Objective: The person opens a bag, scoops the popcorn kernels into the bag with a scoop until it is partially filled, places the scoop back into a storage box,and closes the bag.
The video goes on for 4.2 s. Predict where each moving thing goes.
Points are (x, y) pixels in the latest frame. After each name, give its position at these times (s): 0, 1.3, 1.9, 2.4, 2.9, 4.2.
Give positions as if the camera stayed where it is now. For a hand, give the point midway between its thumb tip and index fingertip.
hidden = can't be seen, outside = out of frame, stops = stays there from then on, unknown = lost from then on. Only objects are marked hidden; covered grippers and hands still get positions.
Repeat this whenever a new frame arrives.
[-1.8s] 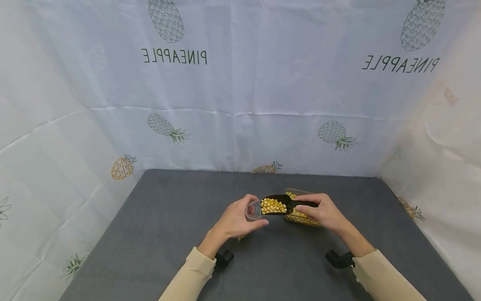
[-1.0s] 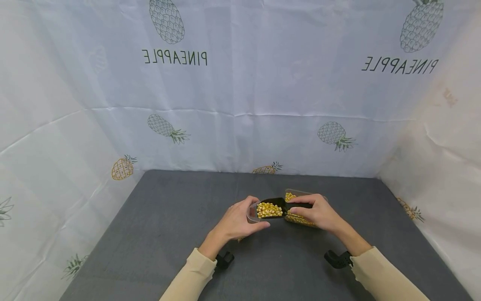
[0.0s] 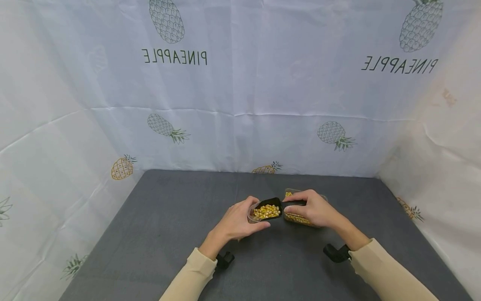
black plastic scoop: (278, 207) (278, 203) (292, 202) (307, 202) (321, 204) (330, 209)
right hand: (285, 208) (286, 204) (304, 204) (319, 203) (332, 205) (339, 209)

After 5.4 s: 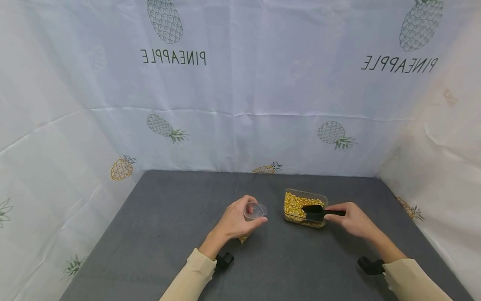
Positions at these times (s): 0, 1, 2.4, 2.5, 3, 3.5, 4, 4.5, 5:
black plastic scoop: (319, 212) (315, 212) (312, 209) (312, 208) (316, 204) (316, 201) (311, 199) (304, 197) (296, 197)
right hand: (327, 215) (322, 215) (323, 213) (323, 213) (327, 209) (327, 206) (323, 202) (317, 199) (309, 198)

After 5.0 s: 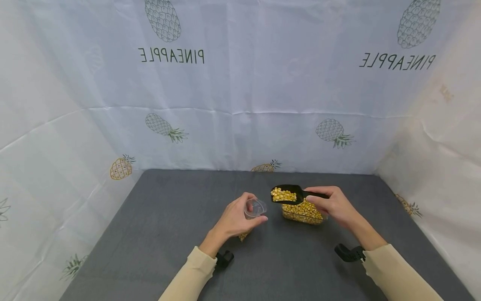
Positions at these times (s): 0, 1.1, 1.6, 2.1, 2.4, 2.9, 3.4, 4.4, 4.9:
black plastic scoop: (295, 195) (279, 201) (276, 203) (274, 203) (273, 203) (272, 203) (270, 202) (285, 199) (299, 199)
right hand: (307, 195) (288, 202) (284, 203) (281, 204) (280, 204) (279, 203) (277, 203) (295, 200) (310, 202)

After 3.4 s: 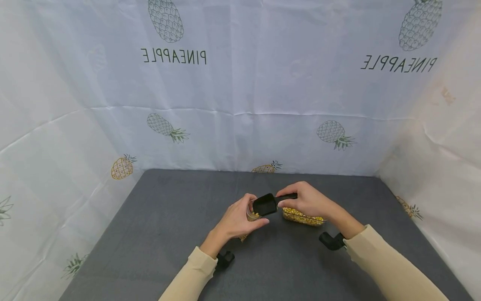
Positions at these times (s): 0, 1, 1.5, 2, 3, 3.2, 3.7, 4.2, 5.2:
black plastic scoop: (271, 203) (285, 200) (300, 200) (313, 203) (328, 200) (327, 199) (323, 201) (317, 202) (312, 204)
right hand: (278, 204) (296, 201) (311, 203) (324, 204) (336, 200) (335, 201) (330, 202) (325, 204) (319, 206)

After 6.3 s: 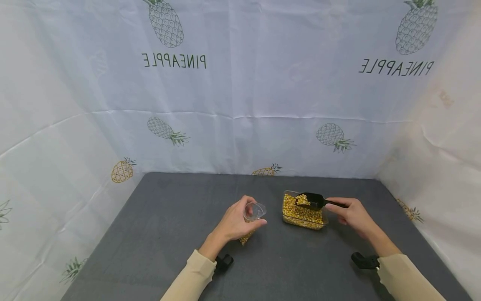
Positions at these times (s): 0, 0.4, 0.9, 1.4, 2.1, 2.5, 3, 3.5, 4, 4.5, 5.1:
black plastic scoop: (316, 201) (317, 199) (314, 196) (307, 194) (295, 196) (287, 197) (280, 203) (275, 204) (274, 204) stops
right hand: (329, 204) (329, 202) (326, 198) (319, 196) (307, 197) (299, 199) (289, 204) (285, 205) (282, 204) stops

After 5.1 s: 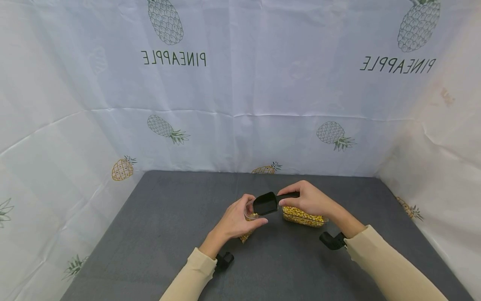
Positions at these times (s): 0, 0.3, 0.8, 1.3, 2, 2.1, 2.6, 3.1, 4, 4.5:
black plastic scoop: (271, 201) (272, 202) (286, 203) (302, 207) (317, 210) (317, 210) (319, 212) stops
left hand: (262, 213) (262, 213) (262, 213) (259, 207) (251, 201) stops
right hand: (279, 202) (282, 202) (297, 204) (313, 209) (327, 213) (327, 215) (329, 215) (329, 216) (290, 221) (275, 220)

